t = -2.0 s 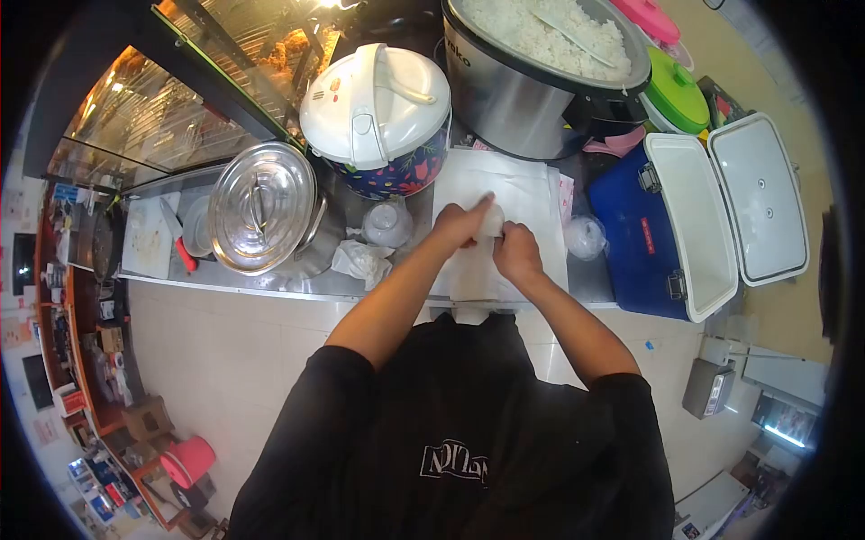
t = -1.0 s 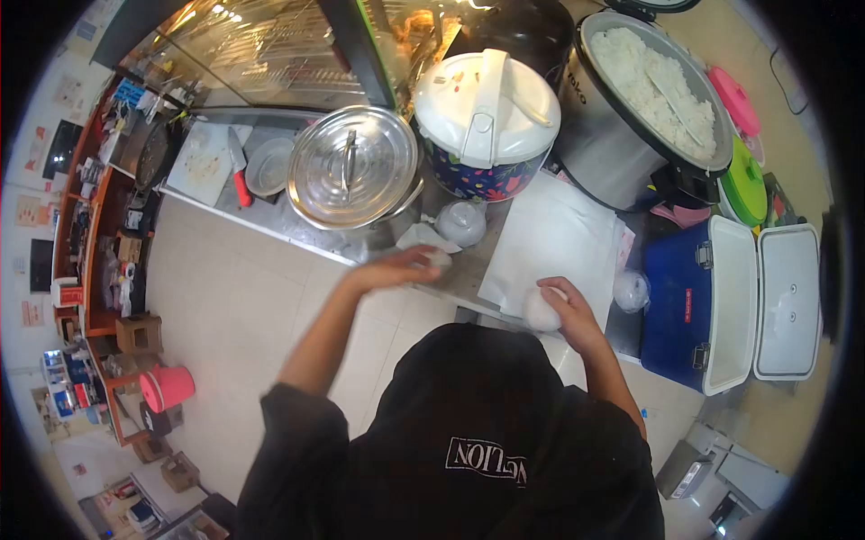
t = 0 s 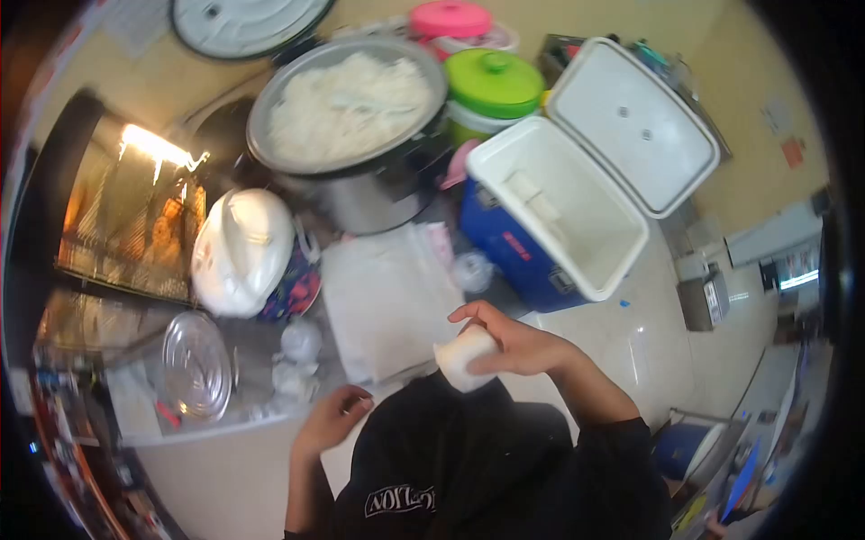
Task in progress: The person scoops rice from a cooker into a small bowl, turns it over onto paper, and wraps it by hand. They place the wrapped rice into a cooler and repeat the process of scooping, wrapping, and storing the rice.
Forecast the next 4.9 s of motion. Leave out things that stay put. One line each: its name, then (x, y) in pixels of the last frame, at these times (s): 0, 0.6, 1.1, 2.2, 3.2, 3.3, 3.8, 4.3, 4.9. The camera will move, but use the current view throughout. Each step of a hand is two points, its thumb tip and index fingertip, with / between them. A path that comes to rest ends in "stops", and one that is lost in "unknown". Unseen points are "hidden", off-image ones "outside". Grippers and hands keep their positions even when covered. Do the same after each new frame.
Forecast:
paper-wrapped rice packet: (466, 358) (548, 246) (555, 236) (560, 239) (560, 239) (560, 239) (560, 239) hidden hidden
small plastic-lined bowl: (472, 271) (472, 271) (472, 271) (472, 271) hidden hidden (469, 342) (359, 344) (311, 353)
white rice paddle: (365, 103) (365, 103) (365, 103) (365, 103) (365, 103) (365, 103) (365, 103) (349, 100) (380, 73)
left hand: (369, 405)/(366, 399) (391, 342)/(373, 321) (401, 343)/(378, 327) (382, 345)/(356, 318) (415, 320)/(403, 290) (415, 313)/(400, 283) (446, 297)/(489, 314) (309, 330)/(362, 311) (277, 357)/(309, 326)
right hand: (473, 368)/(456, 319) (567, 248)/(566, 236) (564, 249)/(560, 222) (446, 286)/(464, 257) (464, 294)/(465, 272) (465, 301)/(467, 272) (501, 330)/(484, 292) (380, 104)/(376, 95) (396, 67)/(379, 66)

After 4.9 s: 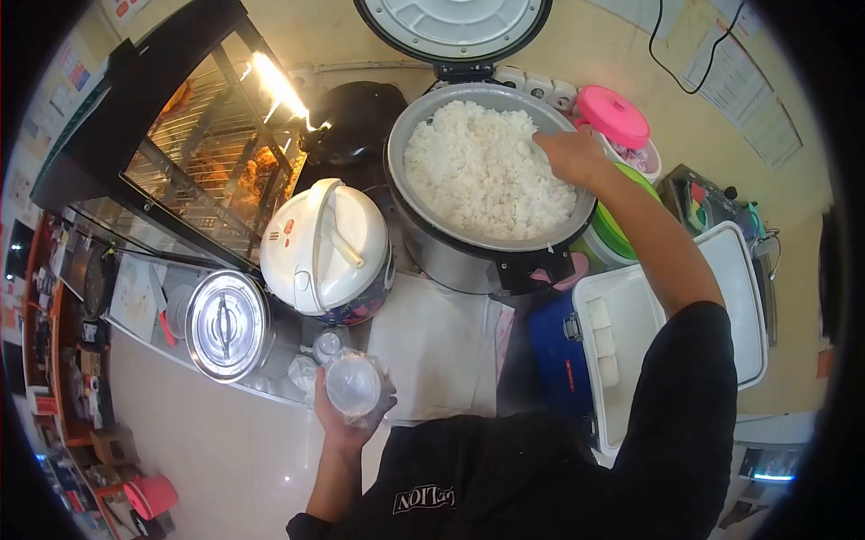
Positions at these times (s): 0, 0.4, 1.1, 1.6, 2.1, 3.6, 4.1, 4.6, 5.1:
small plastic-lined bowl: (353, 385) (362, 343) (459, 147) (434, 143) (410, 150) (484, 161) (485, 168) (447, 174) (456, 325)
white rice paddle: (541, 150) (522, 210) (503, 129) (521, 179) (533, 225) (509, 150) (513, 176) (497, 118) (515, 178)
molded rice portion: hidden hidden hidden (438, 127) (414, 137) (476, 157) (482, 162) (447, 169) (453, 329)
left hand: (317, 372)/(363, 361) (320, 338)/(366, 311) (447, 113)/(456, 127) (398, 126)/(445, 123) (369, 127)/(422, 130) (437, 123)/(493, 129) (434, 127)/(497, 137) (390, 153)/(456, 146) (401, 338)/(400, 305)
right hand: (560, 157)/(543, 144) (550, 211)/(524, 202) (537, 135)/(521, 125) (574, 151)/(571, 149) (562, 220)/(547, 219) (534, 148)/(554, 158) (535, 169)/(551, 187) (522, 132)/(532, 145) (480, 293)/(428, 303)

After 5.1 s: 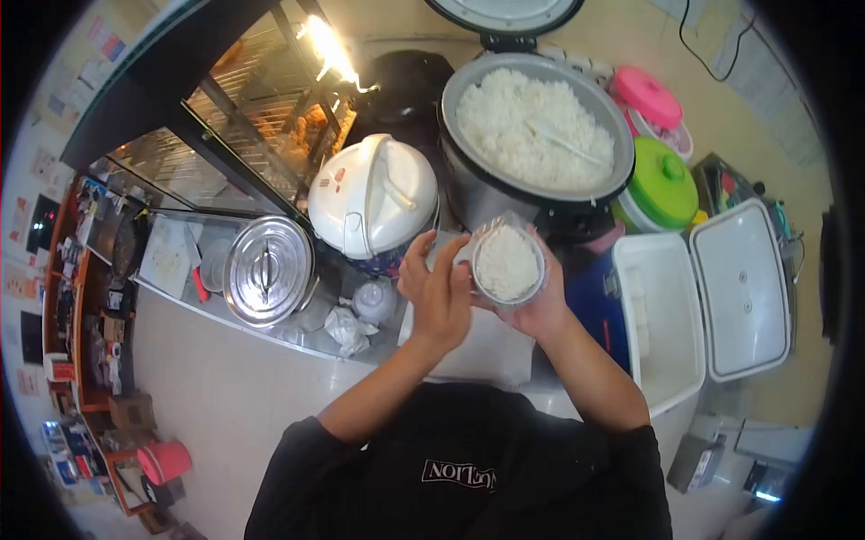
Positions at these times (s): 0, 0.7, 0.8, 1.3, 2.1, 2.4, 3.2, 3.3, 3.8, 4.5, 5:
small plastic-lined bowl: (507, 263) (465, 300) (458, 297) (445, 328) (383, 331) (382, 297) (406, 167) (437, 133) (481, 106) (441, 108) (510, 109)
white rice paddle: (560, 139) (560, 139) (560, 139) (560, 139) (505, 79) (512, 94) (531, 150) (536, 121) (552, 97) (518, 167) (516, 97)
molded rice portion: (507, 262) hidden hidden hidden (463, 304) stops
left hand: (456, 267)/(455, 239) (437, 366)/(439, 333) (436, 367)/(437, 335) (399, 295)/(444, 302) (336, 298)/(395, 298) (343, 284)/(396, 270) (363, 148)/(403, 147) (400, 110)/(433, 116) (449, 82)/(485, 89) (412, 85)/(447, 92) (486, 76)/(512, 87)
right hand: (532, 229)/(484, 234) (441, 304)/(472, 280) (443, 304)/(475, 282) (464, 292)/(455, 259) (524, 91)/(509, 85) (530, 112)/(511, 107) (558, 158)/(549, 158) (567, 134)/(553, 131) (594, 127)/(562, 95) (544, 171)/(536, 175) (556, 152)/(530, 102)

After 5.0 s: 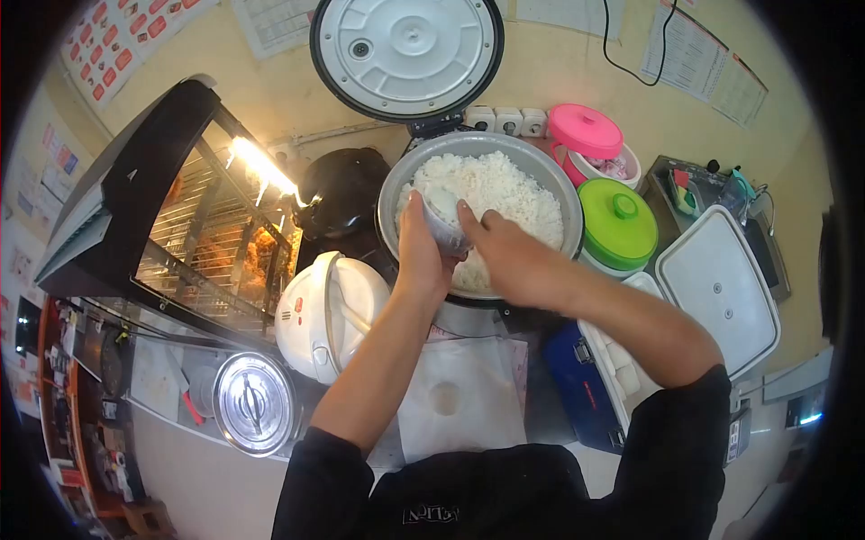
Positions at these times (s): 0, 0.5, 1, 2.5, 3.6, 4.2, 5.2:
small plastic-lined bowl: (443, 220) (440, 224) (349, 244) (390, 298) (457, 440) (532, 401) (532, 401)
white rice paddle: (447, 207) (446, 215) (454, 268) (440, 276) (509, 219) stops
left hand: (412, 193)/(442, 192) (403, 197)/(442, 202) (309, 228)/(348, 224) (353, 266)/(399, 252) (424, 437)/(427, 415) (417, 455)/(418, 448) (418, 443)/(419, 435)
right hand: (498, 257)/(462, 209) (474, 213)/(483, 213) (473, 265)/(472, 263) (473, 289)/(492, 297) (456, 460)/(458, 396) (474, 434)/(478, 430) (485, 437)/(486, 425)

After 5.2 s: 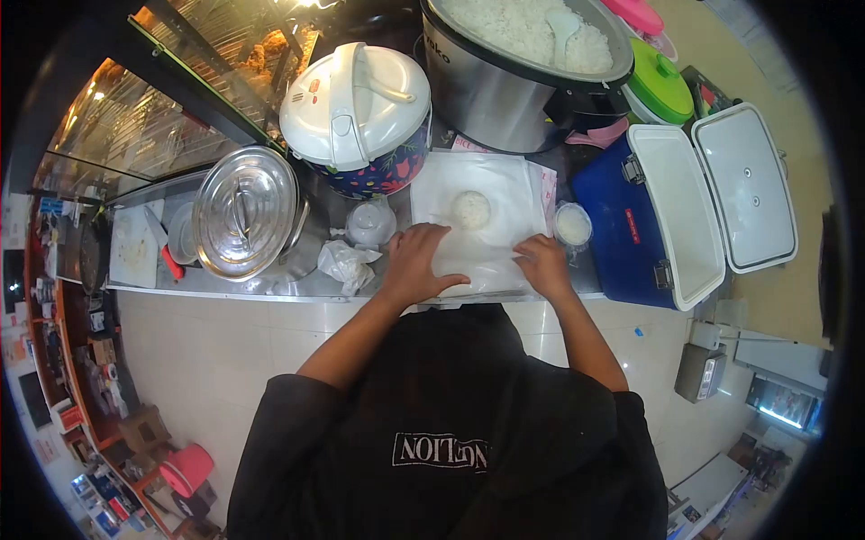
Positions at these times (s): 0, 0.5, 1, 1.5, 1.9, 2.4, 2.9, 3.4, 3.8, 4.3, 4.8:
white wrapping paper sheet: (470, 227) (477, 246) (474, 241) (472, 241) (470, 239) (469, 240) (469, 238) (470, 239) (473, 240) (464, 250) (465, 250)
left hand: (445, 256)/(447, 243) (426, 234)/(431, 242) (433, 215)/(426, 198) (439, 219)/(434, 218) (433, 220)/(429, 221) (447, 203)/(428, 183) (436, 219)/(438, 217) (432, 221)/(436, 214) (466, 263)/(467, 230) (463, 264)/(448, 235) (450, 261)/(445, 240)
right hand: (515, 263)/(516, 249) (532, 239)/(531, 249) (510, 201)/(510, 192) (488, 201)/(483, 188) (482, 204)/(486, 195) (486, 201)/(485, 196) (501, 217)/(485, 198) (504, 213)/(494, 186) (475, 204)/(473, 200) (481, 248)/(471, 235) (488, 264)/(486, 240)

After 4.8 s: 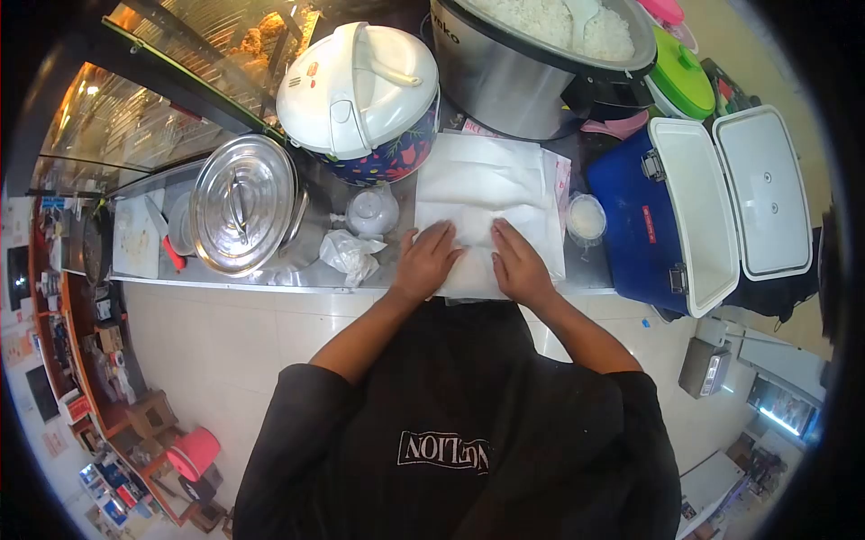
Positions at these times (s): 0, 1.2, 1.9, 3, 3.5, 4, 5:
molded rice portion: hidden (476, 222) (472, 205) (737, 274) (662, 238) (684, 260) hidden
white wrapping paper sheet: (473, 240) (476, 224) (472, 205) (737, 274) (662, 238) (684, 260) hidden
left hand: (457, 253)/(453, 230) (456, 234)/(451, 219) (463, 181)/(467, 197) (649, 311)/(667, 243) (575, 295)/(573, 267) (715, 254)/(726, 239) (663, 250)/(664, 249)
right hand: (497, 258)/(495, 232) (500, 227)/(505, 223) (485, 227)/(488, 209) (738, 281)/(745, 249) (658, 276)/(664, 256) (686, 270)/(688, 247) (648, 279)/(641, 265)

